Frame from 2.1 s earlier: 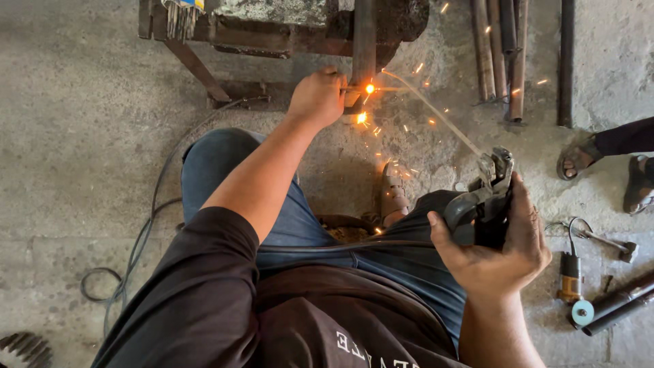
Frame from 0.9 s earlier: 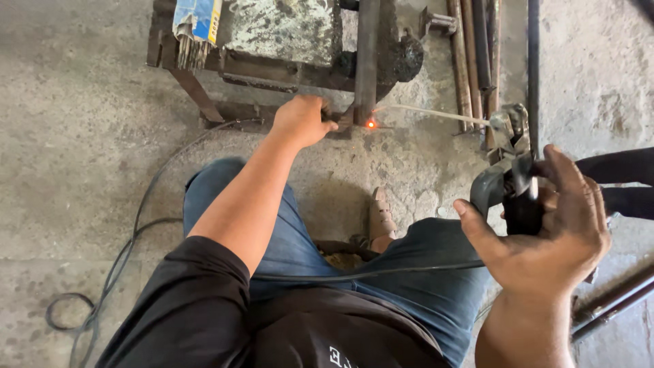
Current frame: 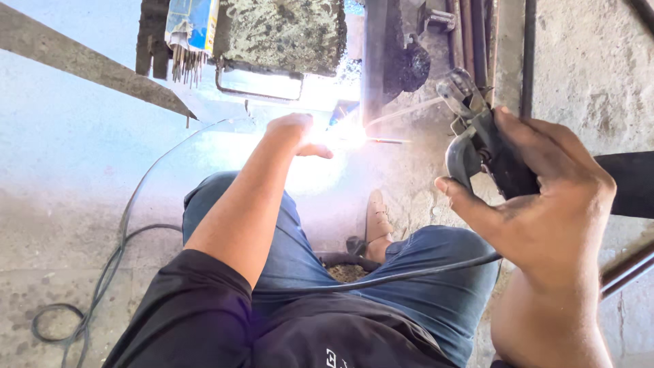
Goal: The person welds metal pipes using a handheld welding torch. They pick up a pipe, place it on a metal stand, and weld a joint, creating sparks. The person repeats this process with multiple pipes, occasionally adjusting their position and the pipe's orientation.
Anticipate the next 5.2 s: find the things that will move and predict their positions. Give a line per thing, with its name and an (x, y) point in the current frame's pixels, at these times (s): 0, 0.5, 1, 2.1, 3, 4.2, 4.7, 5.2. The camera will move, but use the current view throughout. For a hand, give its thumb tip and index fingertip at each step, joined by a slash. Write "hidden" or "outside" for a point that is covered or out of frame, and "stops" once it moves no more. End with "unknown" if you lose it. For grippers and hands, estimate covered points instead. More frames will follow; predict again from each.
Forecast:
black welding electrode holder with rod and cable: (490, 143) (495, 132) (498, 130) (533, 118) (541, 122) (543, 121) (541, 118) (571, 171)
right hand: (444, 180)/(503, 110) (449, 171)/(506, 98) (452, 166)/(506, 96) (485, 155)/(555, 98) (497, 151)/(563, 100) (497, 150)/(558, 102) (497, 149)/(561, 98) (512, 192)/(566, 165)

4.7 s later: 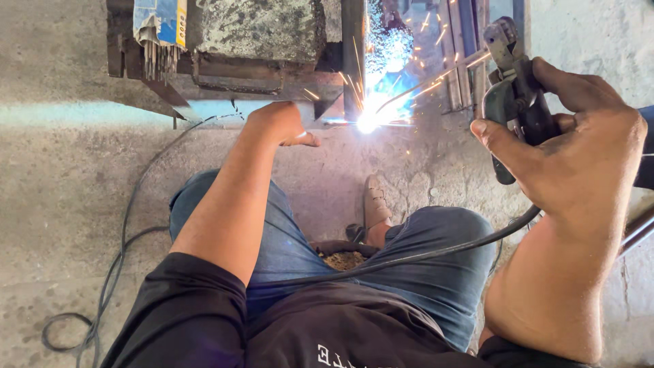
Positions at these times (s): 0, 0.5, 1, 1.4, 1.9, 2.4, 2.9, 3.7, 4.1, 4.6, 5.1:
black welding electrode holder with rod and cable: (523, 94) (558, 147) (447, 244) (423, 236) (418, 231) (421, 230) (420, 230) (421, 228) (453, 221) (487, 234) (486, 237)
long dark metal pipe with small crossbar: (353, 55) (353, 55) (353, 55) (353, 55) (353, 55) (353, 55) (353, 55) (353, 55) (353, 55) (353, 55) outside
left hand: (318, 147)/(287, 132) (318, 148)/(292, 125) (311, 145)/(289, 125) (308, 145)/(288, 121) (310, 145)/(288, 121) (309, 146)/(286, 124) (310, 143)/(285, 119) (308, 144)/(286, 122) (306, 140)/(280, 121) (319, 79)/(294, 81) outside
right hand: (480, 129)/(543, 71) (498, 173)/(553, 142) (413, 246)/(463, 219) (396, 238)/(439, 209) (392, 234)/(434, 205) (392, 234)/(433, 206) (391, 231)/(434, 203) (390, 230)/(432, 201) (423, 219)/(462, 198) (510, 228)/(491, 222) (494, 228)/(477, 215)

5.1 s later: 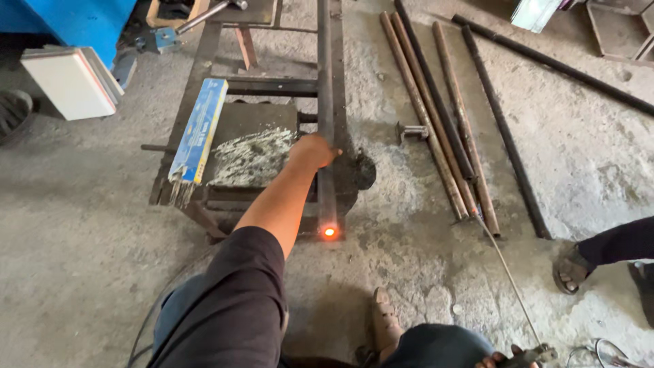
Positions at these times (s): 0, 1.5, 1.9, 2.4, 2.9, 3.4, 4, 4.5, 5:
black welding electrode holder with rod and cable: (526, 358) (519, 367) outside outside outside outside outside (434, 307) (367, 281)
long dark metal pipe with small crossbar: (325, 100) (329, 129) (331, 129) (350, 129) (408, 116) (390, 156) stops
left hand: (341, 154)/(318, 148) (342, 203)/(336, 204) (346, 204)/(333, 201) (358, 207)/(340, 194) (402, 185)/(377, 183) (356, 206)/(342, 193) (268, 195)/(258, 187) (370, 320)/(365, 301) (337, 308)/(327, 302)
right hand: (531, 345)/(506, 329) (520, 361)/(500, 334) (519, 365)/(500, 339) outside/(509, 351) outside outside/(519, 367) outside/(511, 362) (465, 300)/(454, 297) (390, 261)/(377, 259)

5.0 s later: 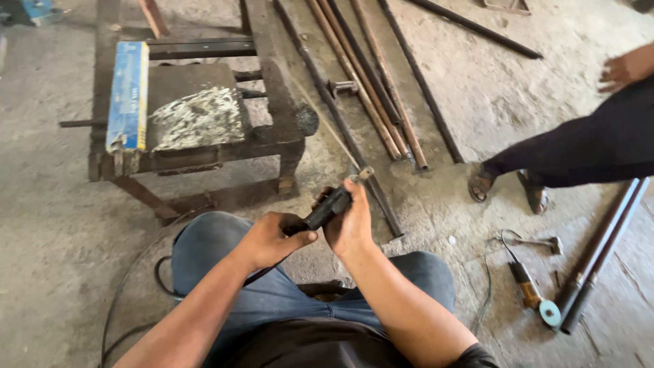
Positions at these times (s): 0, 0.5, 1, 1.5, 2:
black welding electrode holder with rod and cable: (331, 206) (136, 218) (105, 298) (166, 334) (166, 334)
left hand: (310, 234)/(301, 236) (129, 250)/(124, 257) (108, 298)/(91, 318) (130, 294)/(109, 307) (145, 240)/(137, 246)
right hand: (347, 183)/(335, 187) (289, 299)/(272, 258) (334, 322)/(332, 313) (321, 334)/(313, 331) outside/(361, 362)

